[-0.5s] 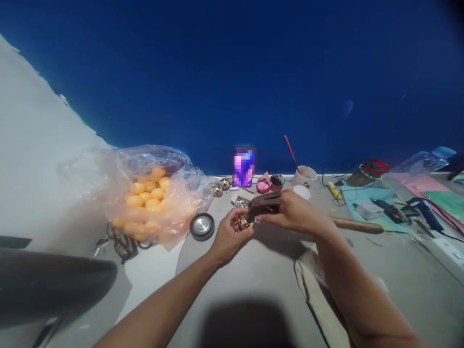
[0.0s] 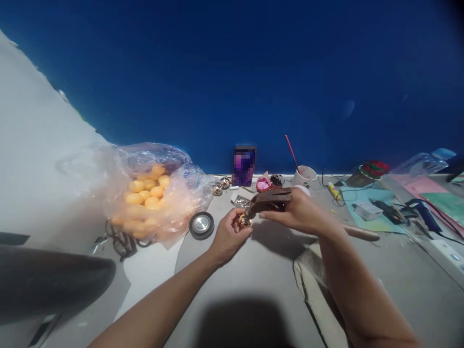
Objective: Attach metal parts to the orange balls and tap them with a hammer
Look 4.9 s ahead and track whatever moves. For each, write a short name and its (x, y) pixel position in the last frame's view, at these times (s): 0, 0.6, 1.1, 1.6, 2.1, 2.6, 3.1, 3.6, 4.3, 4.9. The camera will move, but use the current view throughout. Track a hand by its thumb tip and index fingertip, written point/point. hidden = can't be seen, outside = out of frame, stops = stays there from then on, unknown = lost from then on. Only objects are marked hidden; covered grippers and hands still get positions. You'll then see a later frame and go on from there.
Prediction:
claw hammer with wooden handle: (291, 208) (293, 206) (300, 211) (285, 235) stops
orange ball with metal studs: (244, 220) (243, 220) (235, 217) (235, 215) (235, 215) (236, 215) (237, 217) (237, 217) (235, 197) (233, 181)
left hand: (251, 231)/(248, 215) (251, 228)/(247, 215) (245, 220)/(239, 212) stops
right hand: (259, 215)/(249, 209) (265, 213)/(255, 208) (270, 233)/(264, 229) (261, 197)/(265, 196) (247, 171)/(257, 171) (249, 171)/(258, 174) (246, 170)/(256, 173) (250, 169)/(253, 173) stops

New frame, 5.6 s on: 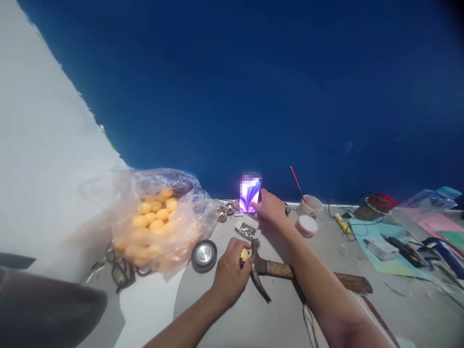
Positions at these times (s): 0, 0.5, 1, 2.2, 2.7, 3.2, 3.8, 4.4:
right hand: (253, 202)/(259, 198) (258, 190)/(261, 198) (259, 184)/(261, 198) (315, 162)/(293, 183) unknown

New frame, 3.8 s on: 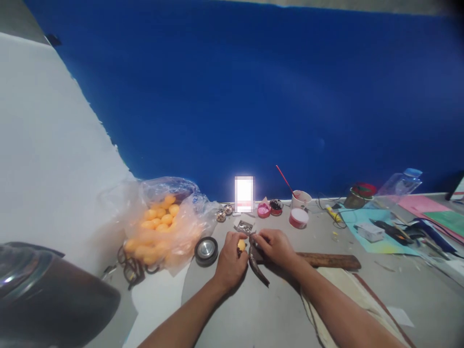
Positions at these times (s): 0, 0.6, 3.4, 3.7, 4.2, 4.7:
claw hammer with wooden handle: (299, 259) (295, 259) hidden (295, 235) stops
orange ball with metal studs: (241, 246) (242, 243) (244, 243) (247, 246) (247, 248) (249, 249)
left hand: (242, 252)/(247, 240) (245, 248)/(249, 242) (250, 250)/(250, 242) (250, 252)/(252, 249) (251, 255)/(253, 255) (257, 257)/(254, 257)
right hand: (255, 234)/(264, 248) (266, 264)/(269, 256) unknown

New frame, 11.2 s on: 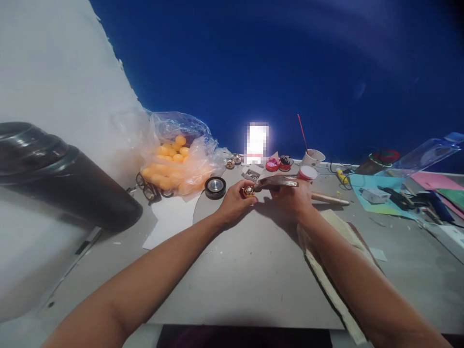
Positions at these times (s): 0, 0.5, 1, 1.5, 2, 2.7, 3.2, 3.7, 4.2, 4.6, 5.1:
left hand: (256, 200)/(257, 188) (254, 201)/(254, 190) (254, 201)/(254, 186) (250, 201)/(254, 193) (254, 200)/(255, 192) (253, 200)/(255, 189) (255, 200)/(252, 176) (256, 202)/(256, 186) (255, 197)/(256, 186) (256, 200)/(255, 188) (255, 200)/(254, 192)

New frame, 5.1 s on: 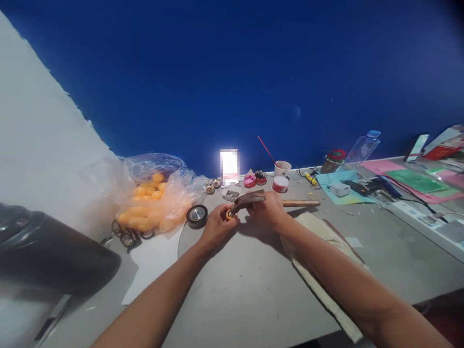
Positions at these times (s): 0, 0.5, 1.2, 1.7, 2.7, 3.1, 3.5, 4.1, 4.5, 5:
claw hammer with wooden handle: (268, 201) (269, 197) (287, 200) stops
orange ball with metal studs: (228, 215) (227, 213) (226, 211) (228, 210) (233, 210) (235, 215) (238, 216) (234, 208) (230, 207) (228, 205)
left hand: (238, 220)/(236, 212) (237, 217)/(235, 211) (234, 215)/(232, 206) (235, 216)/(233, 201) (235, 215)/(234, 205) (232, 220)/(233, 204) (242, 225)/(240, 208) (231, 200)/(236, 210) (233, 203)/(232, 206) (228, 199)/(229, 208)
right hand: (248, 203)/(245, 199) (253, 194)/(251, 195) (262, 202)/(260, 199) (261, 191)/(255, 190) (242, 213)/(231, 206) (245, 212)/(233, 206) (248, 209)/(237, 202) (232, 217)/(230, 206) (237, 209)/(235, 202) (236, 191)/(234, 194)

